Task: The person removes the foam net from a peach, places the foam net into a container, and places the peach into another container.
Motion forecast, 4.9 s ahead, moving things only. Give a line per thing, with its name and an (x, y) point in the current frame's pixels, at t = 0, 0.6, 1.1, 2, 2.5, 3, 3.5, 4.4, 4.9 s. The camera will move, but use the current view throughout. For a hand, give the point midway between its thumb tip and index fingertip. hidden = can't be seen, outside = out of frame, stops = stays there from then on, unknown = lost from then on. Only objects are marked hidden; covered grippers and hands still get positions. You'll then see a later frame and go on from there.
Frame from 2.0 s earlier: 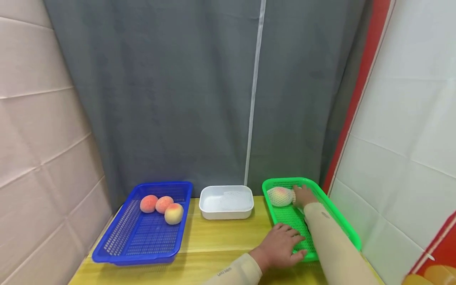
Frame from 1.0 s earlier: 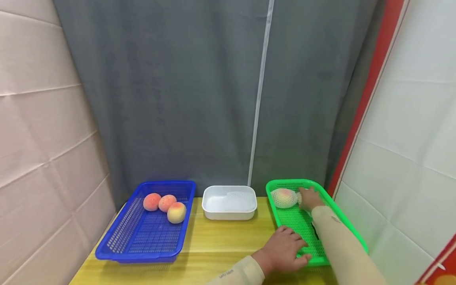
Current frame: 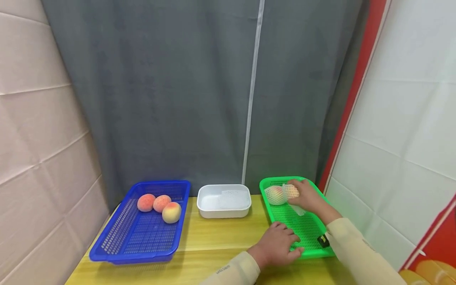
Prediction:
yellow-red peach: (293, 192) (289, 197) (282, 203) (250, 215) (236, 220) (233, 227) (227, 242) stops
white foam net: (291, 193) (288, 198) (281, 205) (249, 215) (235, 221) (232, 228) (227, 243) stops
left hand: (303, 248) (300, 246) (262, 233) (211, 219) (206, 218) (209, 222) (214, 226) stops
right hand: (288, 194) (284, 197) (276, 203) (245, 218) (231, 224) (228, 233) (224, 247) (222, 253) (220, 246)

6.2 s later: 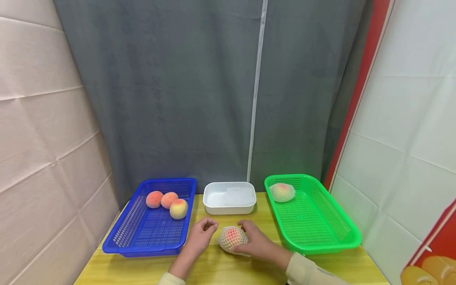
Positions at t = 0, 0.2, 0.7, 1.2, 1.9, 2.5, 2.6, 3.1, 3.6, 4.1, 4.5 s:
yellow-red peach: (232, 238) (232, 238) (233, 237) (235, 223) (238, 215) (236, 219) (236, 219) (233, 220) (228, 220) (222, 219) (222, 220)
white foam net: (232, 239) (231, 239) (231, 238) (233, 223) (237, 215) (235, 220) (235, 220) (233, 221) (233, 220) (237, 221) (242, 230)
left hand: (217, 227) (216, 227) (217, 227) (214, 221) (218, 217) (225, 222) (226, 222) (227, 223) (226, 224) (222, 220) (223, 219)
right hand: (234, 239) (232, 241) (232, 241) (234, 225) (235, 215) (233, 221) (232, 222) (230, 224) (230, 225) (237, 223) (241, 229)

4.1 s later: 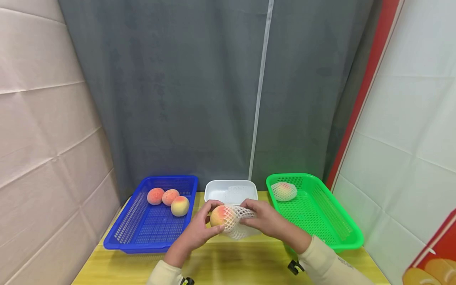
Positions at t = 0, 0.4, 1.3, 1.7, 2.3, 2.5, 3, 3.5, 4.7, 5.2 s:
yellow-red peach: (223, 218) (223, 218) (210, 211) (206, 211) (206, 210) (206, 210) (205, 210) (203, 210) (203, 211) (208, 212)
white foam net: (238, 220) (243, 228) (231, 194) (220, 178) (216, 177) (215, 178) (216, 190) (215, 193) (229, 197) (229, 197)
left hand: (223, 218) (224, 218) (210, 210) (207, 210) (206, 209) (207, 208) (205, 208) (204, 208) (204, 209) (208, 211)
right hand: (238, 221) (243, 228) (241, 195) (230, 180) (224, 179) (224, 179) (218, 196) (221, 200) (226, 195) (238, 207)

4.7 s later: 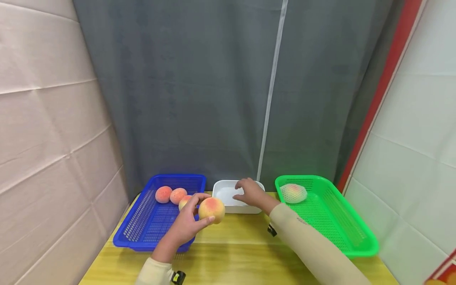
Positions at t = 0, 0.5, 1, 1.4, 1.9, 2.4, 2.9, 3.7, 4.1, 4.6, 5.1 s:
yellow-red peach: (212, 211) (216, 212) (215, 212) (213, 211) (184, 203) (169, 194) (166, 192) (167, 194) (166, 201) (168, 205) (169, 208)
left hand: (212, 209) (216, 211) (215, 211) (212, 210) (182, 202) (167, 194) (165, 191) (165, 194) (163, 200) (165, 205) (165, 209)
right hand: (234, 195) (247, 207) (251, 225) (250, 228) (250, 230) (251, 233) (252, 233) (251, 238) stops

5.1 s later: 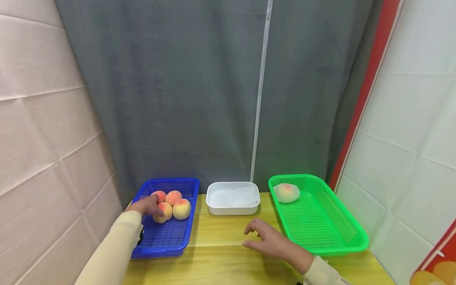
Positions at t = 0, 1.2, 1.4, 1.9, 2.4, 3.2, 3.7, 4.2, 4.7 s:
left hand: (159, 213) (188, 199) (204, 207) (223, 228) (250, 229) (301, 236) (311, 238) stops
right hand: (244, 242) (247, 239) (247, 238) (249, 238) (272, 218) (295, 209) (292, 201) (286, 192) (282, 195)

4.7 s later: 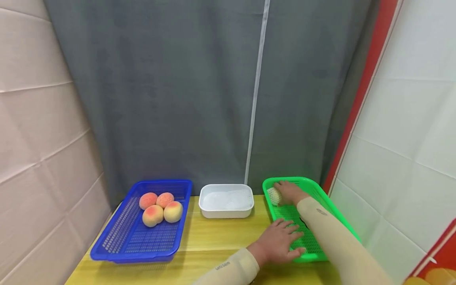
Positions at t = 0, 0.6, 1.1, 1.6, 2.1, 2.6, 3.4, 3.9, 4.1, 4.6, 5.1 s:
yellow-red peach: (276, 196) (276, 197) (277, 197) (280, 192) (283, 197) (271, 201) (235, 219) (229, 229) (228, 234) (225, 239) (226, 240)
white foam net: (274, 196) (274, 197) (276, 197) (279, 192) (282, 197) (270, 201) (232, 219) (227, 229) (225, 234) (224, 239) (225, 240)
left hand: (305, 244) (305, 244) (306, 245) (306, 246) (304, 246) (262, 229) (205, 216) (208, 219) (212, 222) (214, 225) (215, 227)
right hand: (276, 197) (276, 198) (277, 198) (280, 194) (282, 198) (270, 204) (234, 222) (228, 232) (227, 237) (224, 242) (225, 239)

